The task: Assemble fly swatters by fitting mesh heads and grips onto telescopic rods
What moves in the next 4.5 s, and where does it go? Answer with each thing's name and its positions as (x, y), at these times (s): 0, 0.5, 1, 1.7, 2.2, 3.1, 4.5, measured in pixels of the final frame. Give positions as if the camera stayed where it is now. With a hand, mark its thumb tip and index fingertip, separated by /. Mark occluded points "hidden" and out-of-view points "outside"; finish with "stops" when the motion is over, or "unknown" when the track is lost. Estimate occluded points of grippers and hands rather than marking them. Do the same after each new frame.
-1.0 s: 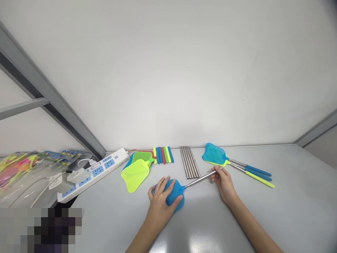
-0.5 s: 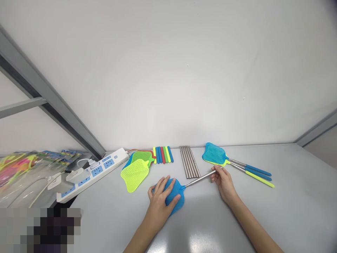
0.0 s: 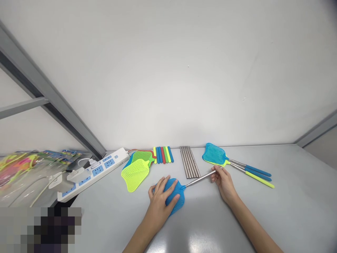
blue mesh swatter head: (173, 195) (172, 193) (173, 196) (173, 197) (173, 200) (173, 201) (173, 203)
left hand: (175, 195)/(178, 182) (175, 195)/(178, 181) (177, 191)/(178, 183) (179, 193)/(179, 186) (181, 197)/(180, 189) (181, 199)/(180, 190) (178, 197)/(178, 190)

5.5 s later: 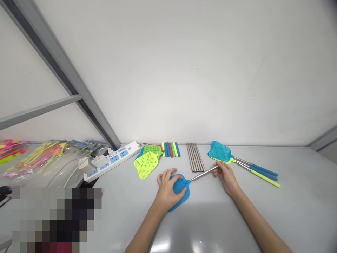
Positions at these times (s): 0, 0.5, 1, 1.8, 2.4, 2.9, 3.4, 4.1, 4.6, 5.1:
left hand: (183, 189)/(183, 180) (182, 188)/(183, 181) (180, 189)/(183, 182) (180, 189)/(184, 180) (182, 184)/(182, 181) (181, 184)/(182, 180) (180, 182)/(181, 179) (179, 186)/(180, 180) (171, 189)/(173, 185) (166, 189)/(168, 184)

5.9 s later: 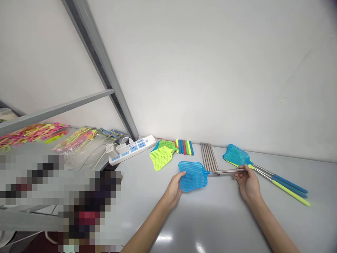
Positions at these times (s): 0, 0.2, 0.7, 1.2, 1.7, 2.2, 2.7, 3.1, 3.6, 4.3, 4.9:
blue mesh swatter head: (192, 176) (193, 180) (192, 180) (187, 179) (186, 179) (187, 179) (185, 179) (185, 179) (186, 178) (186, 178) (188, 181)
metal telescopic rod: (227, 171) (230, 168) (231, 153) (222, 153) (216, 152) (216, 152) (214, 154) (214, 152) (216, 151) (217, 148) (221, 146)
left hand: (186, 172)/(191, 172) (187, 174)/(191, 173) (193, 177)/(197, 176) (188, 176)/(189, 175) (186, 174)/(187, 178) (187, 176)/(187, 177) (186, 175)/(186, 179) (186, 175)/(186, 181) (187, 176)/(187, 178) (186, 175)/(187, 177) (190, 178)/(192, 177)
right hand: (245, 165)/(242, 167) (251, 159)/(247, 160) (248, 129)/(245, 141) (230, 134)/(234, 148) (223, 136)/(225, 148) (221, 136)/(224, 148) (221, 137)/(224, 149) (218, 136)/(221, 148) (220, 135)/(223, 146) (216, 137)/(217, 146) (213, 139)/(214, 150)

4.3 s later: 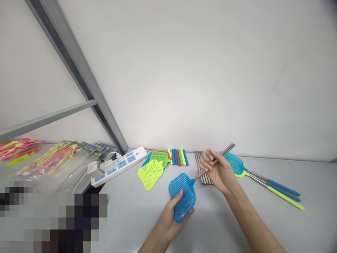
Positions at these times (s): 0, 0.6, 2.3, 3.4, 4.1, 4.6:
blue mesh swatter head: (182, 196) (184, 201) hidden (203, 217) (205, 228) (205, 230)
metal telescopic rod: (213, 162) (218, 162) (214, 171) (191, 164) (196, 176) (194, 175)
right hand: (211, 150)/(213, 160) (208, 154)/(210, 166) (198, 169)/(207, 186) (189, 164)/(186, 172) (191, 161)/(194, 169) (190, 161)/(193, 169)

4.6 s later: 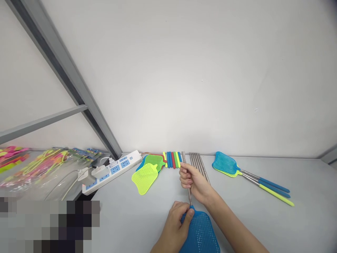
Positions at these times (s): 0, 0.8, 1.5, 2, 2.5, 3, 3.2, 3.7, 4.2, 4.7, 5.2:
blue mesh swatter head: (199, 233) (187, 235) (187, 234) (188, 234) (179, 229) (170, 233) (171, 234) (170, 236) (171, 238) (172, 233) (172, 236)
metal telescopic rod: (187, 178) (177, 184) (178, 184) (179, 184) (170, 178) (178, 181) (179, 182) (183, 188) stops
blue handle grip: (180, 158) (180, 158) (180, 158) (183, 160) (190, 157) (194, 158) (195, 159) (200, 159) (203, 160) stops
left hand: (193, 209)/(192, 222) (184, 198)/(187, 197) (185, 199)/(187, 197) (186, 199)/(185, 191) (176, 191)/(177, 180) (178, 194)/(180, 183) (178, 194)/(180, 183) (182, 201)/(185, 192) stops
right hand: (183, 164)/(186, 172) (188, 162)/(186, 160) (191, 162)/(188, 159) (191, 162)/(186, 160) (197, 156)/(192, 154) (199, 155)/(197, 154) (198, 157)/(200, 155) (207, 152)/(204, 152) (209, 153)/(205, 152) (209, 153)/(205, 152) (212, 149)/(207, 148)

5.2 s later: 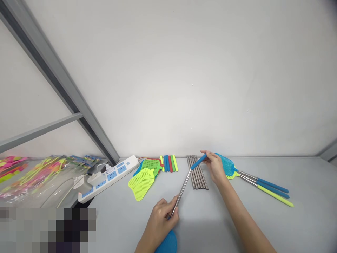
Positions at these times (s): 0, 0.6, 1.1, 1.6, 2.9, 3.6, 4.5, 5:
blue mesh swatter head: (166, 243) (165, 244) (164, 241) (164, 243) (159, 242) (160, 244) (139, 225) (142, 234)
metal telescopic rod: (181, 193) (184, 194) (184, 194) (185, 195) (191, 205) (193, 207) (179, 200) (186, 223)
blue handle grip: (199, 162) (199, 163) (199, 165) (200, 168) (204, 187) (206, 188) (196, 190) (203, 218)
left hand: (177, 209)/(181, 195) (178, 211)/(183, 198) (178, 210)/(182, 198) (178, 210)/(183, 200) (183, 219)/(191, 209) (187, 221)/(191, 212) (176, 206)/(181, 198) (185, 224)/(188, 227)
right hand: (206, 151)/(202, 151) (205, 151)/(200, 151) (203, 152)/(199, 155) (203, 154)/(207, 165) (197, 162)/(190, 163) (210, 151)/(202, 148) (189, 167)/(181, 167) (195, 190)/(186, 192)

